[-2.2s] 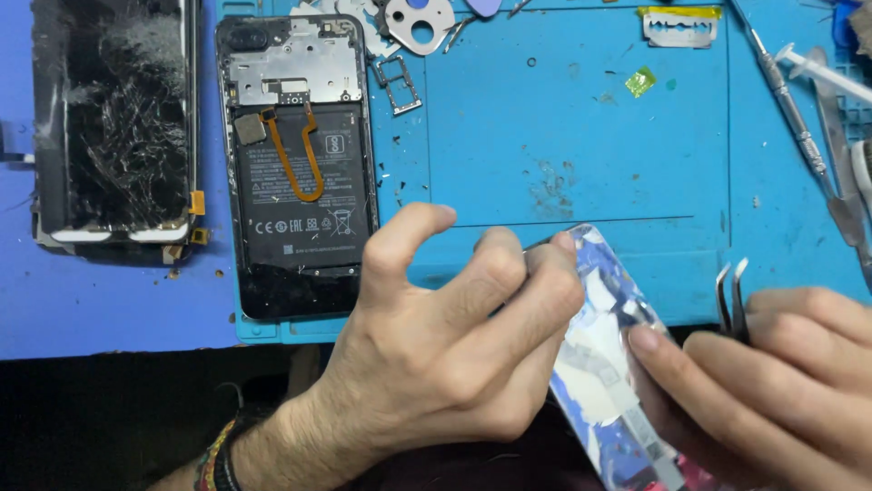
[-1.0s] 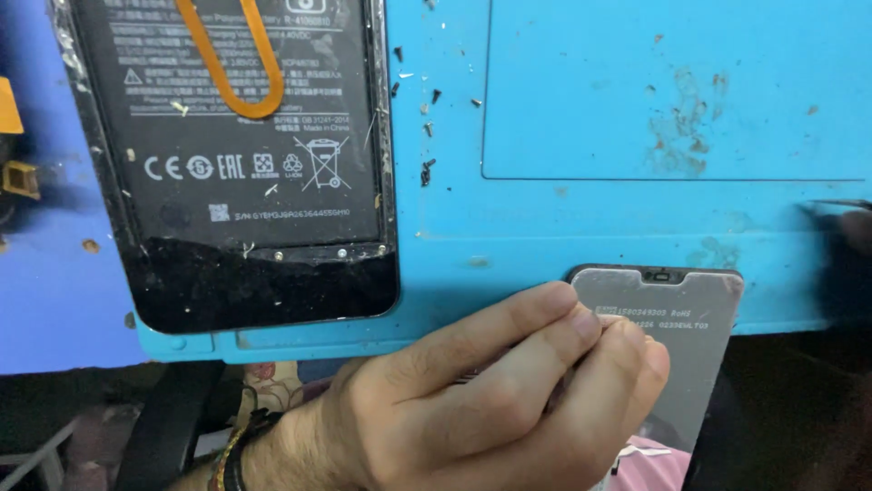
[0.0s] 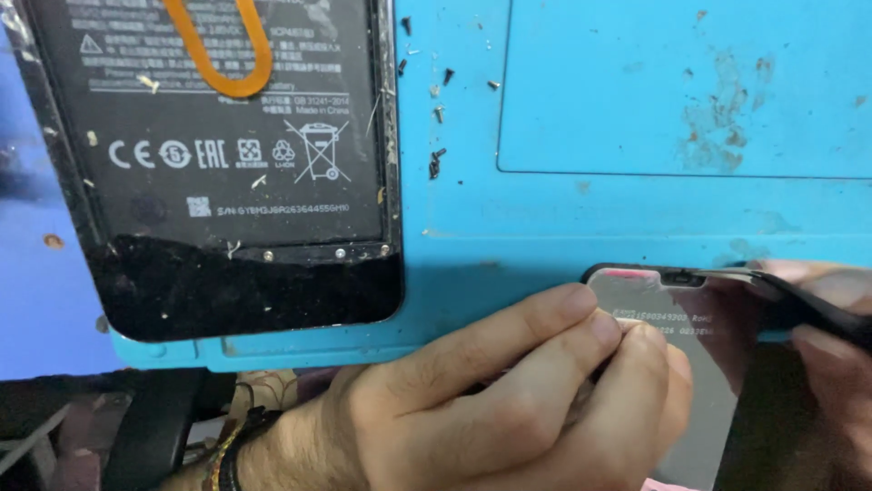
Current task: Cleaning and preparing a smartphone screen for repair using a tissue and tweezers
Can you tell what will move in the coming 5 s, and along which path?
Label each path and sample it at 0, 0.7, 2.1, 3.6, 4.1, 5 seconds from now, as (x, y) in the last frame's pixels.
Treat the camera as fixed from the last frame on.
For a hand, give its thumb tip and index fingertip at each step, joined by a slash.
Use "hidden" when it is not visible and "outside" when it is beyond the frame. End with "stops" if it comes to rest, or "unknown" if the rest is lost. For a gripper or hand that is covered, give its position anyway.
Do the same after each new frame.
notched phone display panel: (674, 402) (665, 447) (679, 456) (678, 451) (686, 454) (677, 444)
black curved tweezers: (801, 300) (800, 327) (806, 313) (793, 326) (794, 330) (791, 313)
left hand: (668, 375)/(678, 376) (667, 375)/(658, 386) (667, 404)/(680, 400) (683, 371)/(685, 380) (690, 395)/(688, 400) (672, 388)/(666, 381)
right hand: (808, 330)/(789, 309) (784, 328)/(773, 328) (841, 347)/(796, 296) (827, 357)/(782, 313) (846, 351)/(767, 305) (816, 349)/(800, 307)

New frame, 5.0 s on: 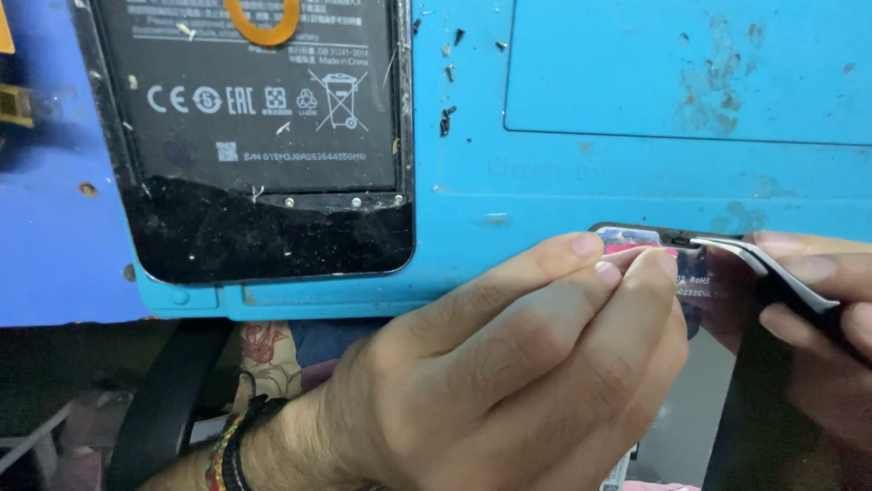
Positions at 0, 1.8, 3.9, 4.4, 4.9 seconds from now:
notched phone display panel: (681, 375) (675, 402) (683, 451) outside outside
black curved tweezers: (793, 289) hidden (863, 233) outside outside
tiny black sensor gasket: hidden hidden (750, 229) outside outside
left hand: (676, 320)/(670, 320) (664, 339)/(676, 322) (672, 441)/(690, 364) outside/(750, 417) outside/(744, 413)

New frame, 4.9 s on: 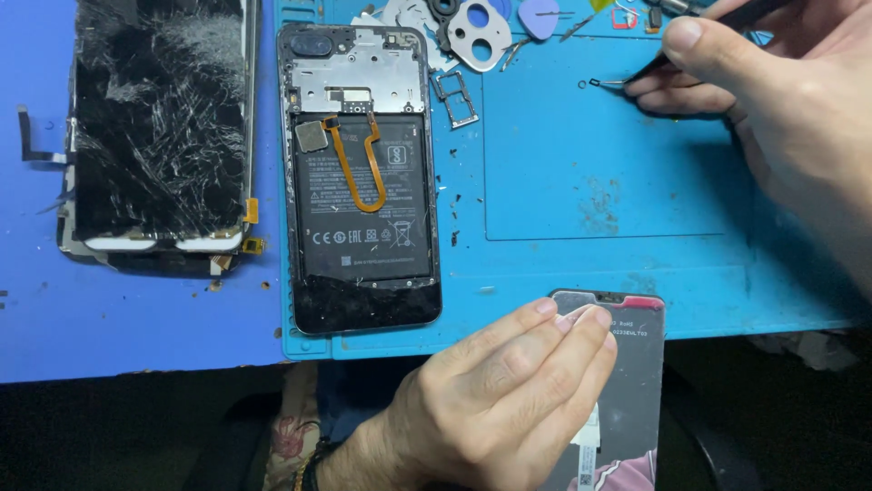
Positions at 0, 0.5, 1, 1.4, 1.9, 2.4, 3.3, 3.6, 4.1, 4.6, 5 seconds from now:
black curved tweezers: (708, 34) (737, 58) (751, 69) (735, 79) (740, 70) (727, 69) (724, 61) (686, 52) stops
tiny black sensor gasket: (594, 82) (620, 94) (621, 92) (619, 93) (622, 91) (622, 91) (623, 89) (595, 78) stops
tiny black rubber ring: (582, 85) (582, 85) (582, 85) (582, 85) (582, 85) (582, 85) (582, 85) (582, 85) (582, 85) (586, 85) (602, 74)
left hand: (590, 380)/(614, 345) (591, 378)/(610, 341) (592, 376)/(615, 338) (596, 371)/(619, 337) (589, 380)/(618, 339) (596, 374)/(619, 340) (590, 380)/(614, 346) (585, 384)/(615, 349) (585, 387)/(617, 348) (585, 390)/(615, 349) (578, 394)/(615, 348)
right hand: (668, 29)/(697, 18) (702, 57)/(702, 54) (733, 65)/(725, 62) (693, 69)/(713, 67) (709, 58)/(723, 55) (696, 68)/(706, 62) (706, 60)/(670, 71) (669, 40)/(653, 66) (691, 62)/(656, 70) (663, 54)/(655, 64) (669, 52)/(658, 66)

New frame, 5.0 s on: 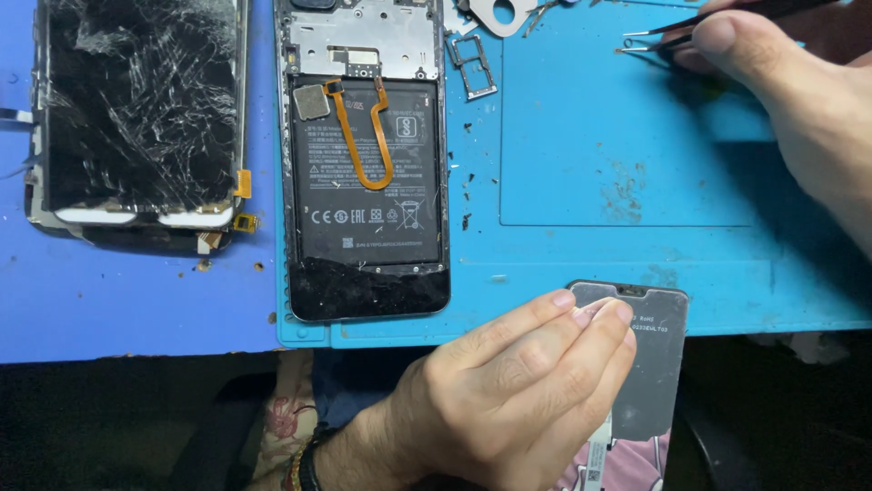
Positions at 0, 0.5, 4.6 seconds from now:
black curved tweezers: (729, 16) (756, 25) (801, 65)
left hand: (596, 393)/(635, 343) (605, 385)/(635, 339) (622, 387)/(641, 346)
right hand: (705, 19)/(691, 35) (755, 28)/(724, 27) (842, 45)/(811, 55)

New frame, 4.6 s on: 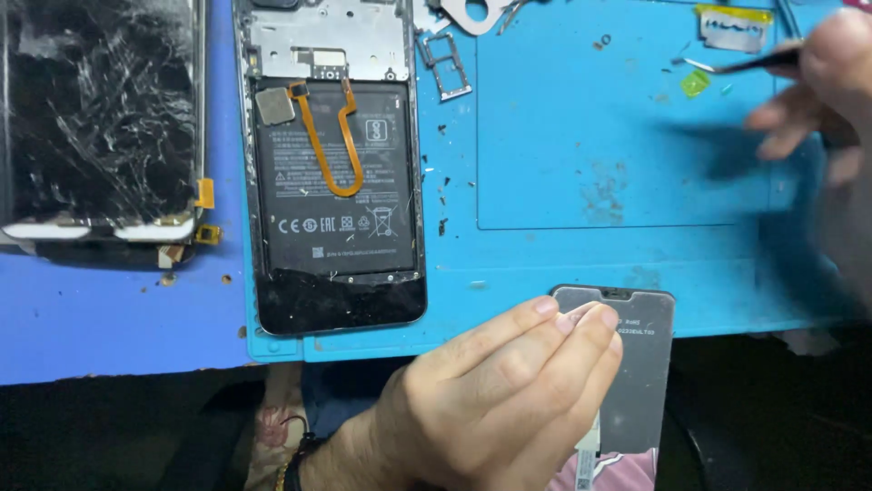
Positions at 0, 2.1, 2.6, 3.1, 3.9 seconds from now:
notched phone display panel: (613, 393) (615, 363) (614, 354) (630, 399) (679, 431)
black curved tweezers: (777, 60) hidden hidden (821, 232) (800, 156)
left hand: (598, 391)/(619, 348) (610, 312)/(621, 320) (602, 322)/(619, 314) (634, 349)/(635, 333) (646, 383)/(677, 349)

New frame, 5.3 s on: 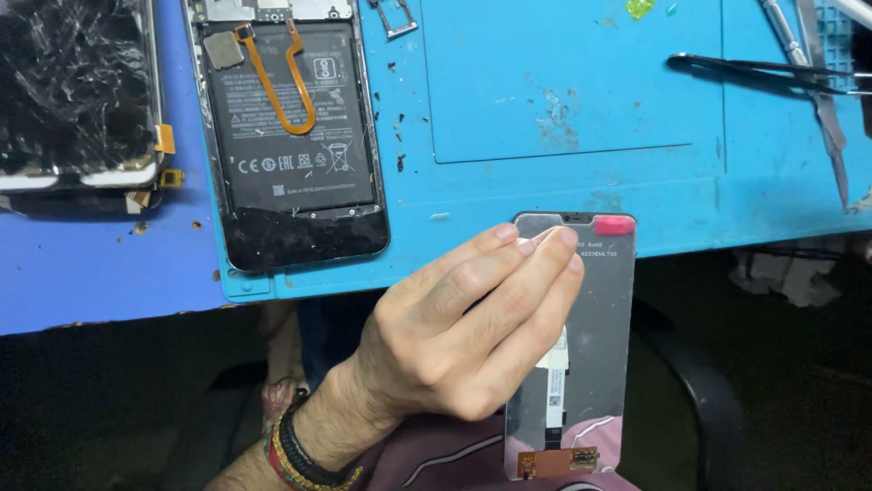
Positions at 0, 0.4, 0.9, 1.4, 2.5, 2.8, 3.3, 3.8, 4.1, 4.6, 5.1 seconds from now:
notched phone display panel: (570, 348) (563, 346) (558, 341) (551, 347) (553, 359) (556, 361) (546, 358) (559, 350) (571, 355) (579, 366) (582, 371)
small white-headed brush: hidden (750, 226) (714, 267) (635, 270) (613, 261) (625, 263) (550, 239) (613, 251) (618, 252) (678, 265) (628, 256)
left hand: (566, 272)/(577, 267) (569, 279)/(569, 289) (569, 297)/(578, 298) (569, 295)/(565, 315) (571, 291)/(564, 309) (576, 292)/(566, 315) (568, 298)/(563, 314) (566, 294)/(572, 304) (576, 303)/(580, 302) (590, 299)/(586, 297) (589, 299)/(591, 301)
right hand: (827, 241)/(795, 207) (707, 237)/(712, 229) (730, 293)/(721, 251) (633, 284)/(627, 256) (597, 281)/(585, 252) (648, 289)/(624, 258) (588, 258)/(568, 243) (619, 262)/(597, 244) (634, 268)/(603, 241) (710, 292)/(668, 251) (617, 262)/(612, 249)

